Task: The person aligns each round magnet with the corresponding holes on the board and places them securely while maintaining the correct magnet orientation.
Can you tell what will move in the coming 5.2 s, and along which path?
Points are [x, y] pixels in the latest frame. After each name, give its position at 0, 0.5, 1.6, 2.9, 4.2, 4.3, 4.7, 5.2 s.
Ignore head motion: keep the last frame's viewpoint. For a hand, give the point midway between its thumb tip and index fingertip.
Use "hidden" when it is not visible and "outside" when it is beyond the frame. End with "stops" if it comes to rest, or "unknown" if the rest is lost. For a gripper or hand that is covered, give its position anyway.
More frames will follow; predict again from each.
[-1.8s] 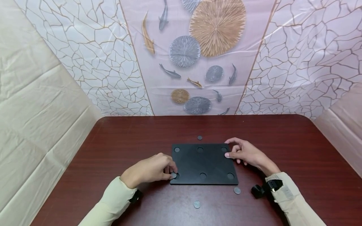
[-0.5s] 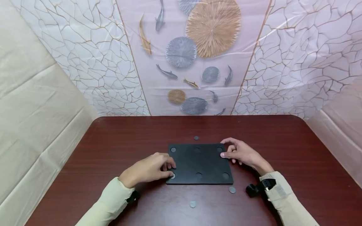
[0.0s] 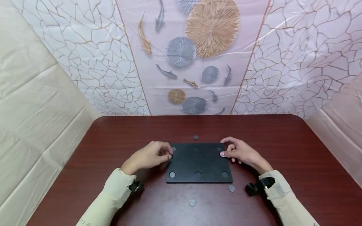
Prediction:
left hand: [175, 156] [173, 144] [176, 147] stops
right hand: [223, 148] [223, 148] [223, 147] [243, 137] [244, 147] [244, 147] [251, 153] [251, 154]

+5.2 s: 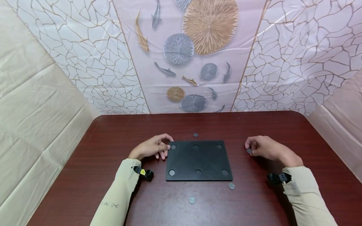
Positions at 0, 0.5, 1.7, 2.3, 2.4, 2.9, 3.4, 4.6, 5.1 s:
round gray magnet: [249, 151] [248, 150] [242, 146] [236, 142] [235, 142] [228, 146] [222, 148] [208, 160] [206, 163]
right hand: [251, 151] [250, 150] [244, 147] [238, 142] [236, 143] [230, 146] [224, 149] [209, 161] [208, 163]

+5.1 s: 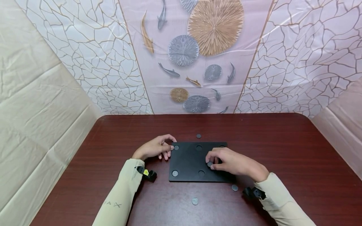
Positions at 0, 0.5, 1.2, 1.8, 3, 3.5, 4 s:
round gray magnet: [210, 164] [210, 166] [210, 167] [204, 166] [200, 170] [201, 172] [202, 174]
right hand: [211, 165] [212, 166] [212, 168] [206, 167] [203, 171] stops

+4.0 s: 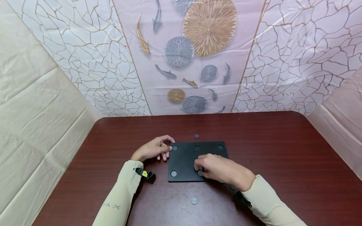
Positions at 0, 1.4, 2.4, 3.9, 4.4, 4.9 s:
round gray magnet: [233, 187] [233, 187] [233, 187] [235, 185] [238, 183] [234, 177]
right hand: [203, 171] [224, 171] [238, 185] [238, 184] [242, 182] [236, 178]

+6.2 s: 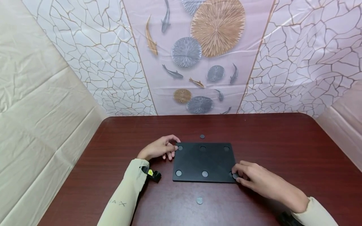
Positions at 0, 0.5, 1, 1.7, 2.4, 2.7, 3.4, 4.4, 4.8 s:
right hand: [236, 177] [234, 175] [233, 175] [235, 175] [235, 174] [236, 174] [235, 173] [232, 174] [228, 174]

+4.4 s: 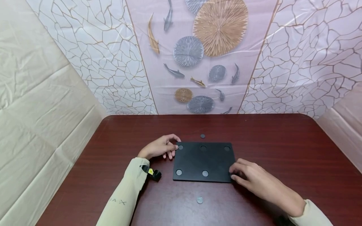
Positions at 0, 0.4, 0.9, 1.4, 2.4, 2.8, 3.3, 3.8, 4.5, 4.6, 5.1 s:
round gray magnet: [200, 200] [200, 200] [200, 200] [200, 200] [200, 200] [199, 203] [199, 202] [200, 196] [203, 183] [203, 182] [205, 174]
right hand: [232, 174] [228, 174] [216, 174] [200, 191] [199, 202] [201, 204] [200, 203] [201, 196] [205, 183] [205, 182] [207, 173]

